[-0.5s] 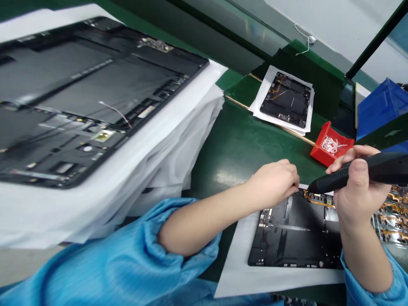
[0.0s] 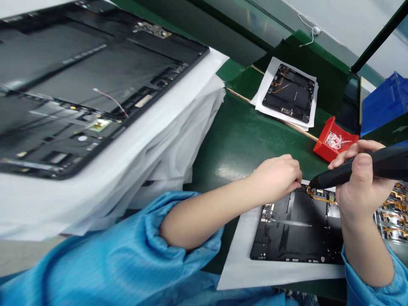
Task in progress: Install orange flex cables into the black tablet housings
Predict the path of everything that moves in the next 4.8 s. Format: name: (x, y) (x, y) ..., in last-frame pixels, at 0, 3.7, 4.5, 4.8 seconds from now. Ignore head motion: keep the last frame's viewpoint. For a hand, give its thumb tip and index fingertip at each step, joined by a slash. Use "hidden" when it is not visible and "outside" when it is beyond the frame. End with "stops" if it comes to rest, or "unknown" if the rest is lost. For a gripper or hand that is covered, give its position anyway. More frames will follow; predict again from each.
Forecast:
black electric screwdriver: (370, 166) outside outside outside
left hand: (297, 184)/(297, 186) (306, 193)/(303, 186) (310, 196)/(308, 190) (311, 193)/(308, 192)
right hand: (358, 154)/(359, 146) outside (359, 183)/(360, 175) (349, 185)/(347, 180)

